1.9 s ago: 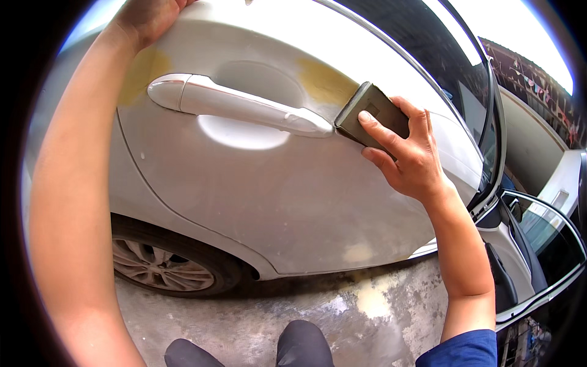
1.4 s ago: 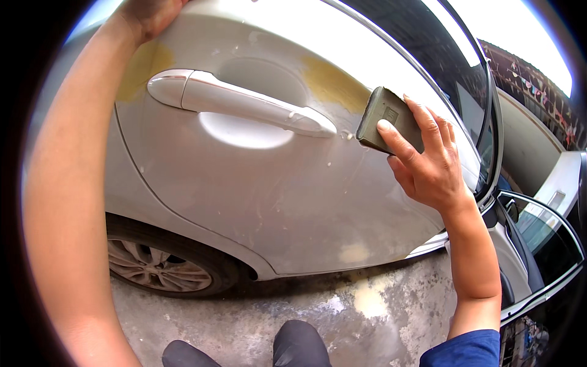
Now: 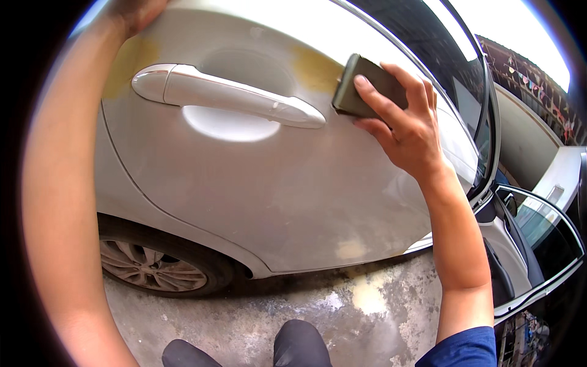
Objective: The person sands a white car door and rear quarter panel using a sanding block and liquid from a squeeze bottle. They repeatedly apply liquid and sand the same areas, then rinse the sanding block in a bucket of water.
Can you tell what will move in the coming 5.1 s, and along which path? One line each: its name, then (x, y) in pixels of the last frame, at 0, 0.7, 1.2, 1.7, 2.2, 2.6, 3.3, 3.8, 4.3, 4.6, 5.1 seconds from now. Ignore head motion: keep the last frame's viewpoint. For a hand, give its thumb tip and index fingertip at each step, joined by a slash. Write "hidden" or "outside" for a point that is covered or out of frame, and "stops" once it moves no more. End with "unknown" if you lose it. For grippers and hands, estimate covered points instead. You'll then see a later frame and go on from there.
dark sanding block: (369, 89) (387, 97) (370, 55) (382, 111) (335, 50) (328, 34) (335, 38) (346, 58) (346, 88) (343, 83) (331, 61)
right hand: (357, 120)/(348, 87) (367, 121)/(370, 93) (358, 93)/(357, 62) (365, 135)/(364, 105) (330, 92)/(321, 60) (321, 77)/(312, 44) (324, 77)/(318, 42) (343, 102)/(332, 66) (334, 112)/(323, 86) (332, 111)/(320, 79) (320, 94)/(307, 65)

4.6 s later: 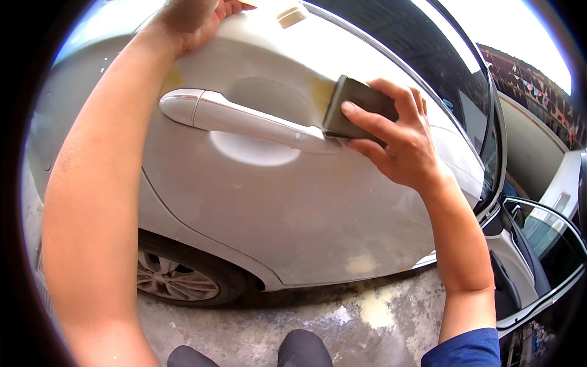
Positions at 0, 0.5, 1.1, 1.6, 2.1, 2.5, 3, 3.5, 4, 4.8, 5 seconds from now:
dark sanding block: (360, 110) (349, 89) (357, 99) (372, 105) (362, 69) (375, 82) (408, 134) (384, 100) (349, 79) (346, 90) (368, 99)
clear plastic water bottle: (261, 4) (265, 1) outside outside outside (260, 1) (260, 2) outside (262, 6) outside outside
right hand: (348, 136)/(339, 108) (338, 119)/(327, 94) (346, 128)/(340, 100) (356, 127)/(351, 100) (353, 107)/(351, 79) (367, 120)/(364, 94) (389, 152)/(391, 128) (373, 130)/(371, 105) (345, 120)/(337, 96) (339, 126)/(333, 99) (353, 129)/(350, 101)

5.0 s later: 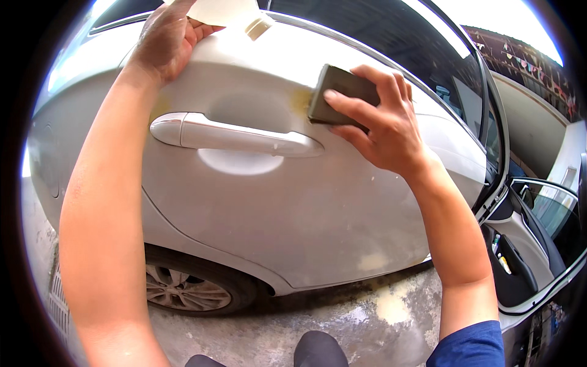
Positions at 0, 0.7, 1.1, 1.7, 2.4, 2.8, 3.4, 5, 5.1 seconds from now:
dark sanding block: (344, 97) (414, 46) (446, 247) (313, 140) (381, 132) (377, 117) (165, 107) hidden hidden
clear plastic water bottle: (218, 11) outside (319, 72) (212, 41) (322, 20) (323, 19) (162, 39) hidden hidden
white rear car door: (312, 164) (312, 164) (312, 164) (312, 164) (312, 164) (312, 164) (312, 164) (352, 156) (356, 160)
left hand: outside outside/(202, 5) (306, 103)/(324, 22) (171, 131)/(247, 107) (257, 137)/(305, 137) (270, 151)/(323, 139) (199, 136)/(253, 137) (257, 199)/(268, 170) (262, 200)/(269, 172)
right hand: (335, 128)/(325, 102) (400, 78)/(420, 33) (471, 218)/(402, 224) (422, 148)/(262, 90) (450, 141)/(320, 75) (453, 138)/(313, 73) (291, 82)/(203, 77) unknown

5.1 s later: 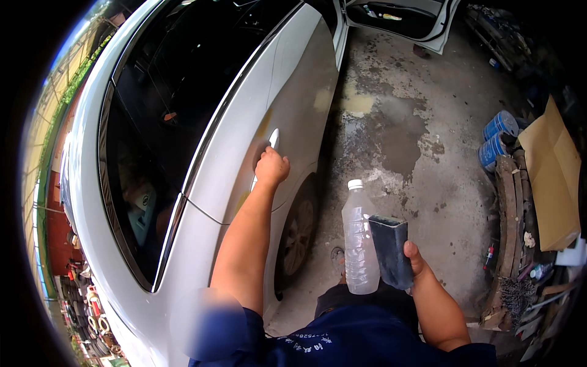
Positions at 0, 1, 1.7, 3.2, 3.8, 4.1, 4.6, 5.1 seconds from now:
dark sanding block: (391, 252) (458, 237) (428, 241) (397, 174) (398, 189) (406, 206) stops
clear plastic water bottle: (360, 240) (429, 243) (350, 252) (361, 243) (357, 244) (348, 243) (350, 241) (380, 233)
white rear car door: (268, 101) (358, 81) (374, 94) stops
left hand: (285, 159)/(269, 153) (376, 227)/(405, 200) (398, 231)/(370, 186) (387, 226)/(369, 187) (387, 227)/(370, 188) (379, 227)/(364, 188) (377, 233)/(357, 186) (398, 219)/(381, 183)
right hand: (410, 244)/(368, 231) (477, 215)/(432, 219) (429, 236)/(425, 216) (396, 196)/(398, 181) (400, 208)/(403, 186) (403, 221)/(409, 193) (400, 227)/(409, 195) (404, 234)/(412, 201)

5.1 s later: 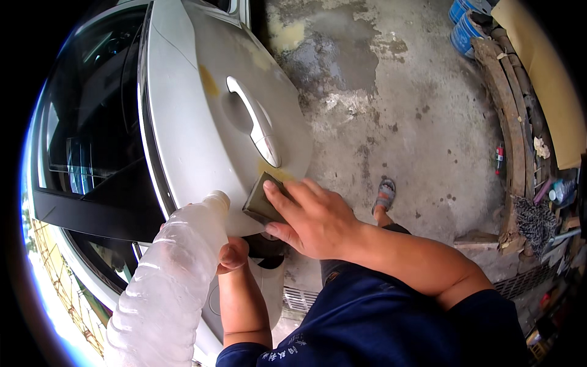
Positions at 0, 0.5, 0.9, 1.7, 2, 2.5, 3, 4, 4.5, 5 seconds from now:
dark sanding block: (266, 200) (288, 217) (293, 185) (291, 202) (292, 201) (298, 203) (316, 176) (308, 189) (320, 183) (304, 166)
clear plastic water bottle: (169, 286) (169, 285) (166, 282) (162, 281) (161, 284) (162, 273) (158, 275) (161, 268) (161, 267) (159, 272)
left hand: (218, 242)/(189, 208) (223, 243)/(186, 209) (226, 241)/(191, 207) (228, 251)/(192, 210) (234, 245)/(194, 209) (232, 238)/(182, 208) (228, 245)/(196, 202) (219, 240)/(178, 207) (215, 246)/(184, 203) (216, 248)/(189, 209)
right hand: (275, 230)/(271, 185) (291, 234)/(293, 191) (287, 208)/(294, 167) (285, 222)/(294, 184) (291, 223)/(298, 186) (297, 218)/(305, 181) (306, 203)/(314, 170) (304, 219)/(302, 180) (315, 215)/(306, 180) (306, 196)/(299, 163)

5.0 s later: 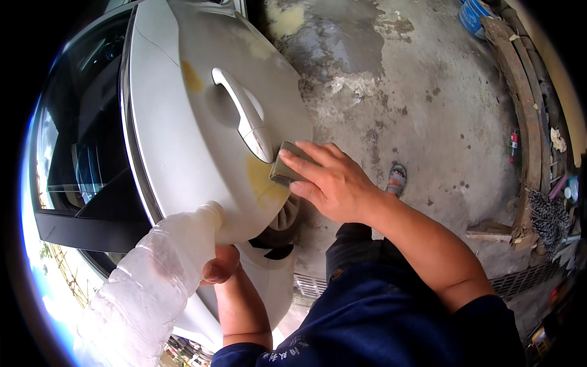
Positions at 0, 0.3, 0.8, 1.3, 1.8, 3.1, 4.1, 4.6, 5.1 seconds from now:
dark sanding block: (292, 165) (301, 155) (288, 171) (291, 192) (304, 169) (276, 185) (241, 160) (274, 186) (255, 163)
clear plastic water bottle: (149, 288) (151, 286) (154, 288) (155, 286) (149, 285) (152, 289) (161, 289) (164, 289) (159, 286)
left hand: (199, 262)/(173, 222) (208, 262)/(170, 223) (203, 264)/(164, 232) (204, 267)/(163, 232) (201, 260)/(166, 229) (213, 262)/(165, 230) (215, 263)/(176, 220) (216, 263)/(179, 219) (216, 264)/(171, 226)
right hand: (297, 198)/(286, 163) (299, 181)/(292, 147) (289, 189)/(288, 155) (291, 211)/(289, 172) (299, 191)/(303, 159) (283, 216)/(273, 172) (249, 191)/(249, 148) (268, 206)/(266, 162) (258, 207)/(253, 159)

